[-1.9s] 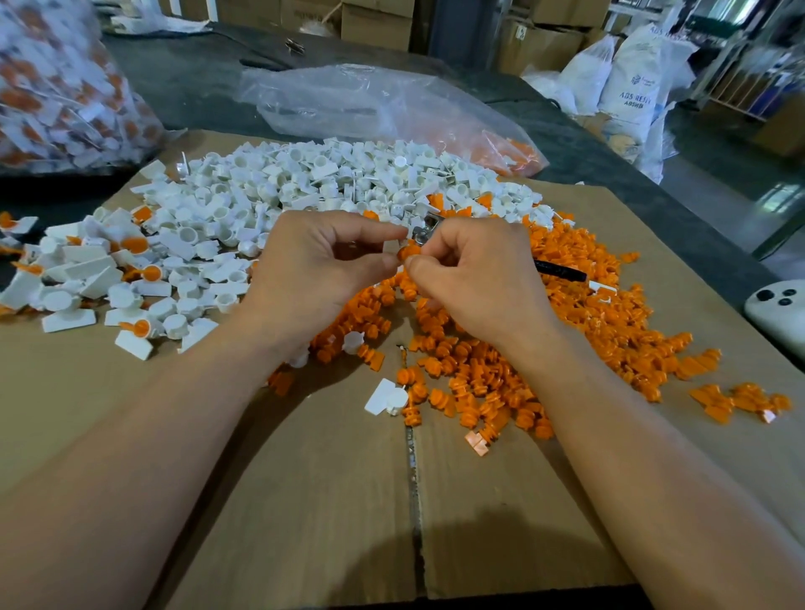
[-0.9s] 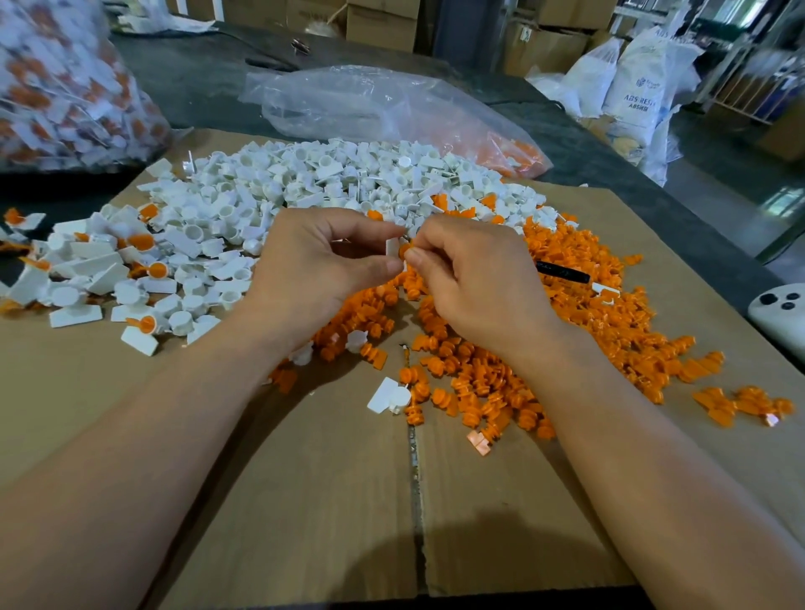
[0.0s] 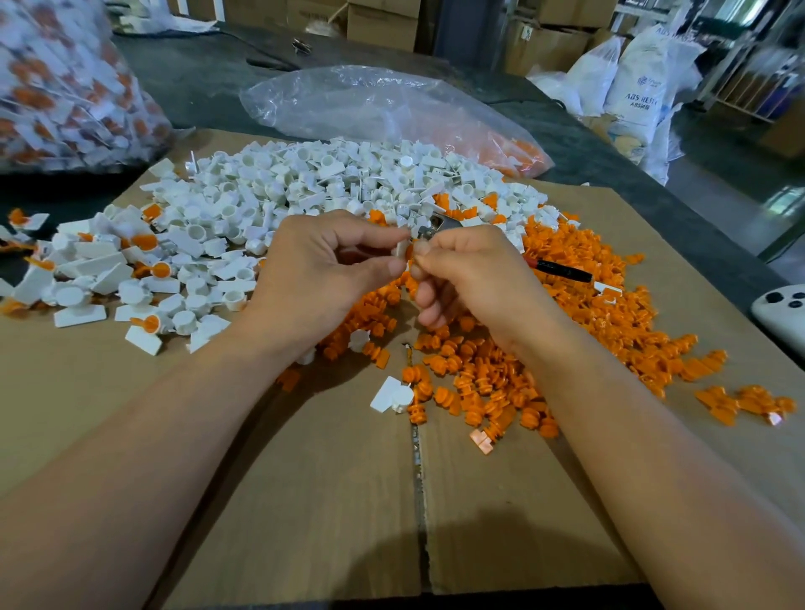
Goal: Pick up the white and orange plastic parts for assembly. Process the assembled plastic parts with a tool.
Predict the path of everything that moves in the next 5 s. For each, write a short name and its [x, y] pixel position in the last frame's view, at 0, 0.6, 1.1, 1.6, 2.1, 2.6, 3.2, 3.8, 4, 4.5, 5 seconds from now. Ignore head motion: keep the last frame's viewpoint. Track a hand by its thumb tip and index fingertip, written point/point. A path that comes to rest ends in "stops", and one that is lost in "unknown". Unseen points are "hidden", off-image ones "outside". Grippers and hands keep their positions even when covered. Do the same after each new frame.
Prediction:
white plastic part: [400, 250] [385, 236] [377, 240] [376, 246] [374, 241] [375, 243] [373, 233] [372, 234] [370, 234] [359, 225] [333, 200]
orange plastic part: [410, 252] [399, 245] [396, 253] [394, 258] [389, 251] [390, 255] [393, 246] [390, 246] [388, 245] [379, 233] [352, 203]
pliers with red and black handles: [541, 265] [541, 265] [541, 265] [541, 265] [541, 265] [541, 265] [541, 265] [466, 255] [467, 257] [474, 250] [448, 188]
left hand: [404, 261]/[413, 229] [400, 247]/[394, 232] [389, 259]/[384, 250] [387, 263]/[380, 255] [388, 259]/[379, 256] [384, 262]/[377, 254] [385, 249]/[378, 243] [384, 251]/[378, 241] [382, 250]/[376, 241] [375, 239]/[368, 229] [351, 210]/[338, 200]
right hand: [411, 245]/[411, 277] [392, 249]/[401, 268] [385, 269]/[381, 229] [382, 275]/[380, 237] [387, 272]/[383, 234] [384, 269]/[375, 232] [403, 255]/[400, 206] [465, 269]/[482, 223] [472, 300]/[490, 235] [502, 287]/[521, 266] [450, 212]/[479, 212]

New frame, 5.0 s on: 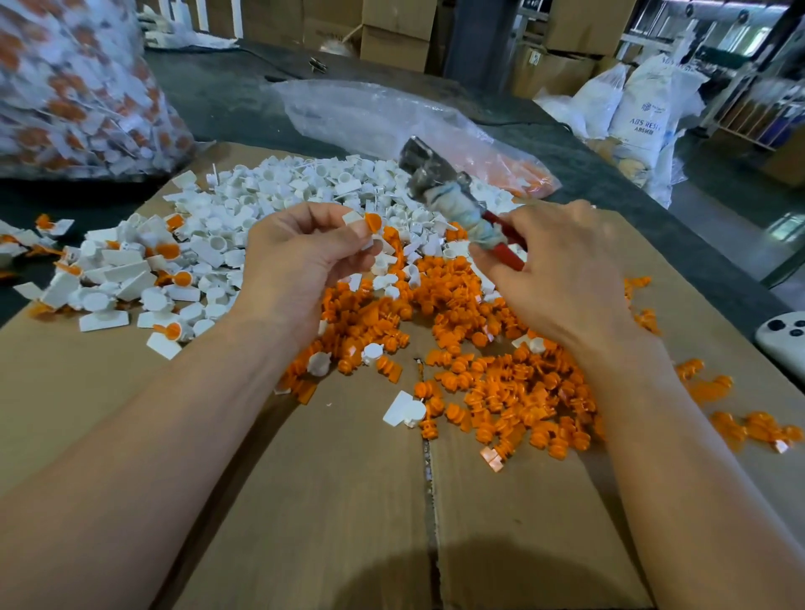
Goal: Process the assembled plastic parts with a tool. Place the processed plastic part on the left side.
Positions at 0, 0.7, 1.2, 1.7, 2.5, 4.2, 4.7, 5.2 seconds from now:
white plastic part: [353, 219] [322, 194] [327, 196] [318, 204] [358, 231] [317, 207] hidden hidden
orange plastic part: [372, 223] [341, 193] [343, 195] [333, 200] [361, 213] [316, 193] hidden hidden
pliers with red and black handles: [468, 214] [418, 241] [411, 243] [397, 252] [447, 240] [453, 276] stops
left hand: [370, 228]/[359, 219] [339, 200]/[329, 195] [343, 206]/[334, 205] [336, 212]/[327, 210] [360, 222]/[355, 221] [311, 206]/[322, 222] unknown
right hand: [466, 235]/[493, 234] [416, 272]/[440, 249] [411, 272]/[451, 280] [392, 289]/[425, 288] [431, 272]/[479, 257] [439, 316]/[485, 270] stops

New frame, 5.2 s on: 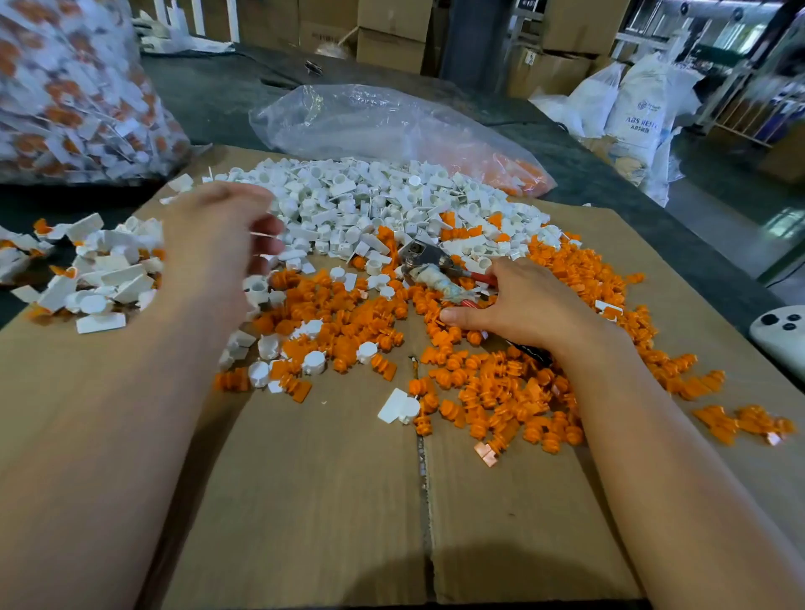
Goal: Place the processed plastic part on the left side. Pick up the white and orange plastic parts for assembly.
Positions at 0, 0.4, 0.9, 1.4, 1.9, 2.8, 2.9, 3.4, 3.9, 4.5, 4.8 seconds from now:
pliers with red and black handles: [445, 278] [449, 279] [449, 276] [554, 299] stops
white plastic part: hidden hidden [349, 242] [386, 254] [386, 255] [384, 253] [385, 255] [388, 255] [387, 257] [388, 253] [394, 261]
orange plastic part: hidden hidden hidden hidden [428, 273] [409, 260] stops
left hand: [266, 203]/[273, 203] [359, 264]/[363, 268] [356, 242]/[356, 201] [382, 268]/[390, 237] [389, 272]/[398, 241] [390, 272]/[387, 258] [395, 272]/[387, 263] [399, 272]/[392, 265] [396, 276]/[392, 266] [401, 271]/[398, 264] [400, 268]/[399, 262]
right hand: [434, 313]/[479, 269] [435, 313]/[479, 264] [441, 275]/[473, 251] [388, 310]/[393, 287] [413, 280]/[426, 272] [409, 259]/[407, 243] [405, 261]/[408, 250] [402, 266]/[398, 248] [400, 272]/[400, 229] [401, 279]/[397, 239] [407, 272]/[404, 231]

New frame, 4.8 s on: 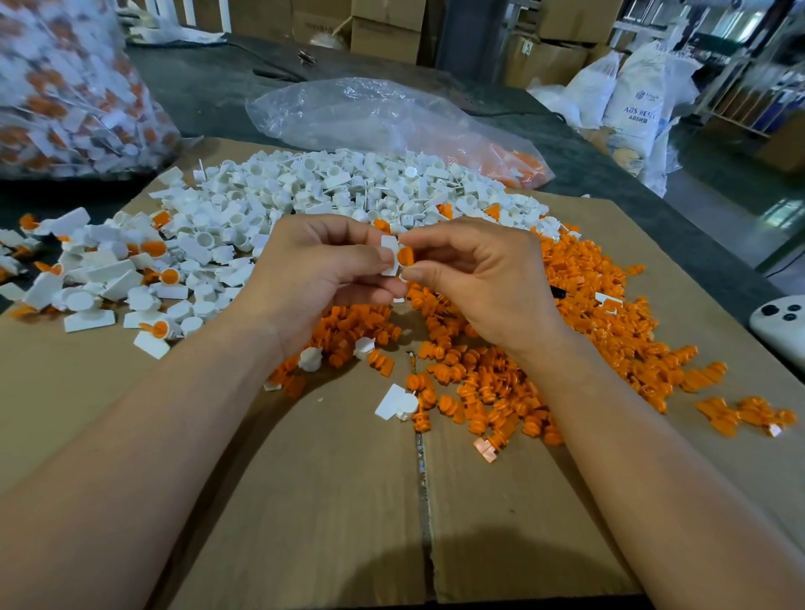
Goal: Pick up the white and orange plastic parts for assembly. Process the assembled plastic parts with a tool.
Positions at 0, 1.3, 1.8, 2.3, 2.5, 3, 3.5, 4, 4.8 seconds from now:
pliers with red and black handles: [557, 292] [557, 292] [557, 292] [557, 292] [557, 292] [557, 292] [451, 271] [452, 269] [460, 203]
white plastic part: [390, 254] [386, 249] [381, 248] [378, 252] [380, 253] [382, 255] [372, 240] [375, 247] [341, 213]
orange plastic part: [405, 255] [405, 262] [400, 259] [399, 264] [401, 265] [400, 268] [391, 249] [393, 256] [361, 213]
left hand: [397, 261]/[395, 254] [400, 267]/[392, 261] [394, 269]/[385, 262] [392, 272]/[384, 267] [394, 273]/[386, 267] [390, 275]/[386, 271] [388, 256]/[386, 243] [389, 263]/[383, 250] [359, 222]/[354, 212]
right hand: [403, 265]/[400, 223] [405, 263]/[396, 249] [399, 273]/[385, 219] [402, 280]/[397, 215] [402, 280]/[400, 220] [398, 283]/[394, 223] [458, 302]/[482, 262] [468, 302]/[492, 282] [454, 230]/[476, 232]

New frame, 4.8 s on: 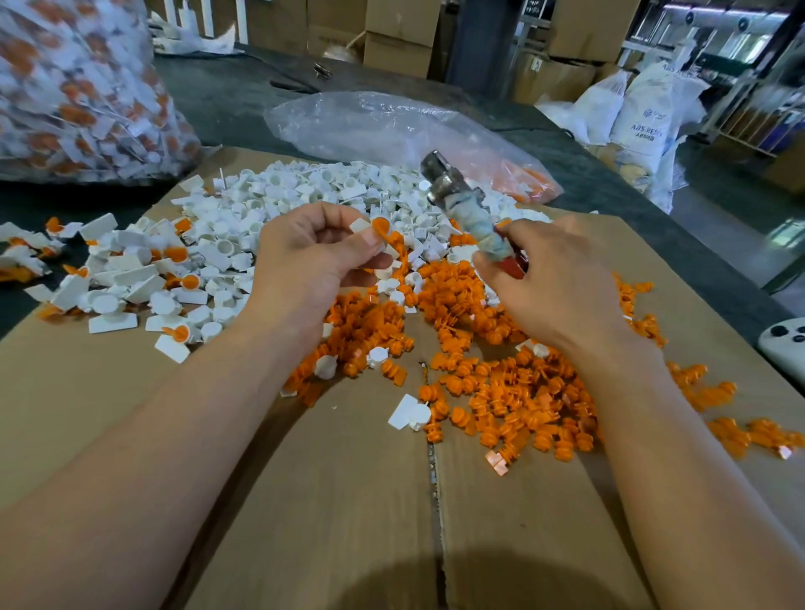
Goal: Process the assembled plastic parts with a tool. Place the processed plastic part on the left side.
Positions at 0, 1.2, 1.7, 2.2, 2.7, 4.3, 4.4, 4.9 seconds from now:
pliers with red and black handles: [477, 220] [425, 256] [418, 258] [467, 267] [463, 281] stops
white plastic part: [361, 226] [346, 216] [341, 215] [374, 248] [381, 257] hidden hidden hidden
orange plastic part: [380, 226] [362, 216] [357, 216] [386, 238] hidden hidden hidden hidden
left hand: [377, 235]/[374, 225] [361, 222]/[361, 218] [362, 227]/[354, 218] [366, 242]/[367, 236] [373, 251]/[375, 254] unknown
right hand: [469, 245]/[490, 248] [415, 287]/[442, 285] [410, 288]/[443, 292] [451, 291]/[501, 283] [448, 306]/[497, 287] [446, 313]/[489, 277] stops

